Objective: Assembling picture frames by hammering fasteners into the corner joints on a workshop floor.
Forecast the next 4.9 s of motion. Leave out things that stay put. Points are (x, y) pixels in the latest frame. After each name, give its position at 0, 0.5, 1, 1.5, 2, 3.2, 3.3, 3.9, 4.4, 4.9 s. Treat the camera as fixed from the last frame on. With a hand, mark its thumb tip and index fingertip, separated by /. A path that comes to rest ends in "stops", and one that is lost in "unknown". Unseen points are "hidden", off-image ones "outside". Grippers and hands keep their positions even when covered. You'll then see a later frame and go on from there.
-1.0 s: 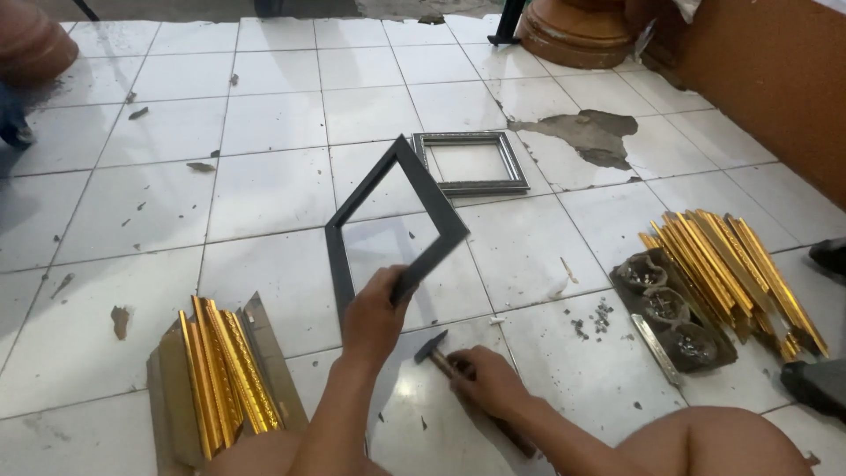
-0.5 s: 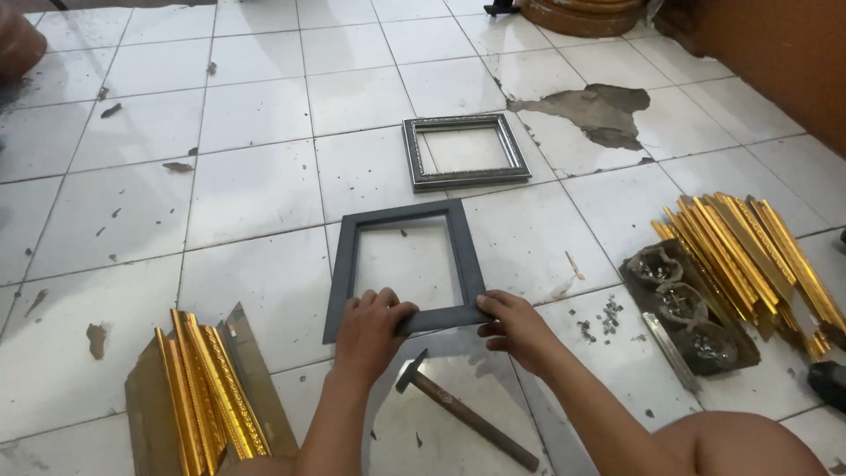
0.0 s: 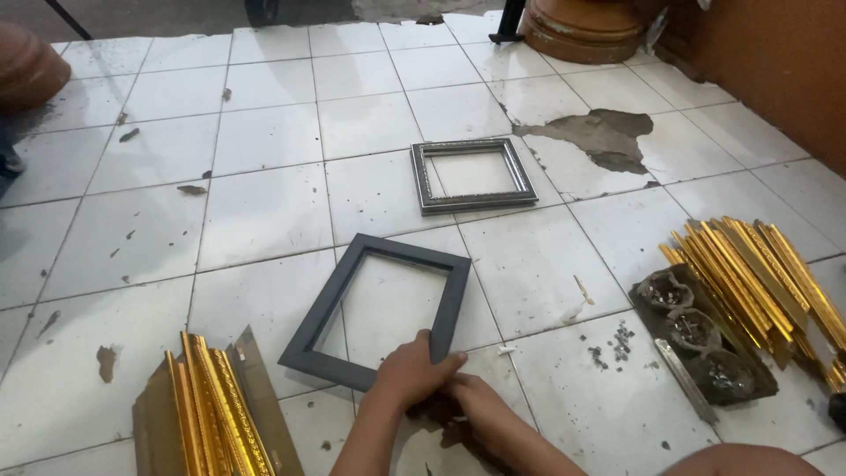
silver picture frame with black back: (379, 312) (387, 300) (381, 269) (395, 241) (352, 199) stops
pair of long gold moulding strips: hidden hidden hidden hidden hidden hidden hidden hidden (271, 382) (430, 350)
left hand: (464, 355)/(438, 353) (455, 322)/(428, 299) (318, 286)/(342, 262) (345, 315)/(346, 302) (401, 350)/(378, 327) (503, 372)/(492, 363) (492, 386)/(492, 425) (165, 474)/(171, 468) (227, 428)/(229, 429) (466, 448)/(462, 437)
right hand: (436, 382)/(418, 398) (452, 368)/(425, 388) (456, 335)/(433, 336) (465, 296)/(464, 295) (388, 231)/(389, 231) (495, 467)/(501, 425) (502, 470)/(499, 425) outside/(265, 449) (323, 421)/(320, 426) (507, 368)/(498, 367)

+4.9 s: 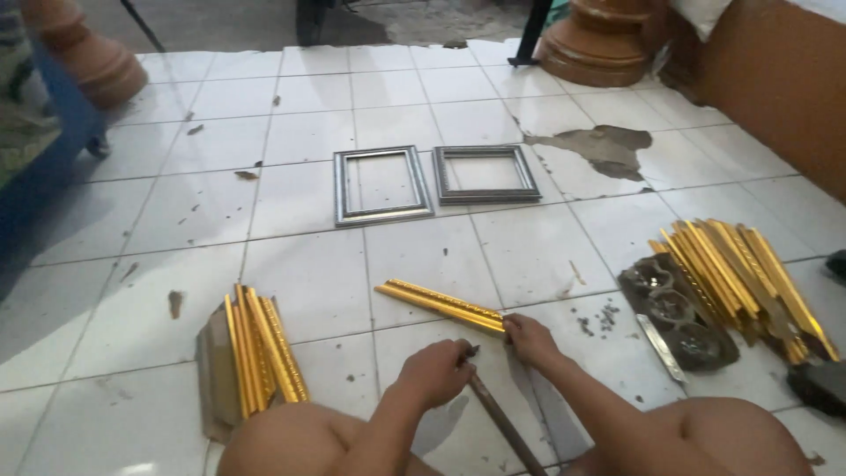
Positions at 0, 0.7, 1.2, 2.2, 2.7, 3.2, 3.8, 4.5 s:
pair of long gold moulding strips: (443, 304) (451, 310) (451, 310) (451, 310) (451, 310) (451, 310) (431, 318) (430, 324)
short gold moulding strip: hidden hidden hidden (364, 265) (463, 308) (504, 279) (511, 271) (512, 269)
left hand: (469, 366)/(466, 363) (385, 299)/(391, 295) (291, 309)/(302, 302) (369, 277)/(398, 282) (474, 309)/(479, 309) (498, 312)/(494, 304) (494, 332)/(497, 309) (485, 371)/(471, 360)
right hand: (507, 322)/(500, 324) (350, 288)/(355, 281) (221, 402)/(231, 404) (368, 261)/(365, 265) (506, 312)/(502, 305) (538, 304)/(523, 311) (513, 301)/(516, 297) (522, 300)/(522, 291)

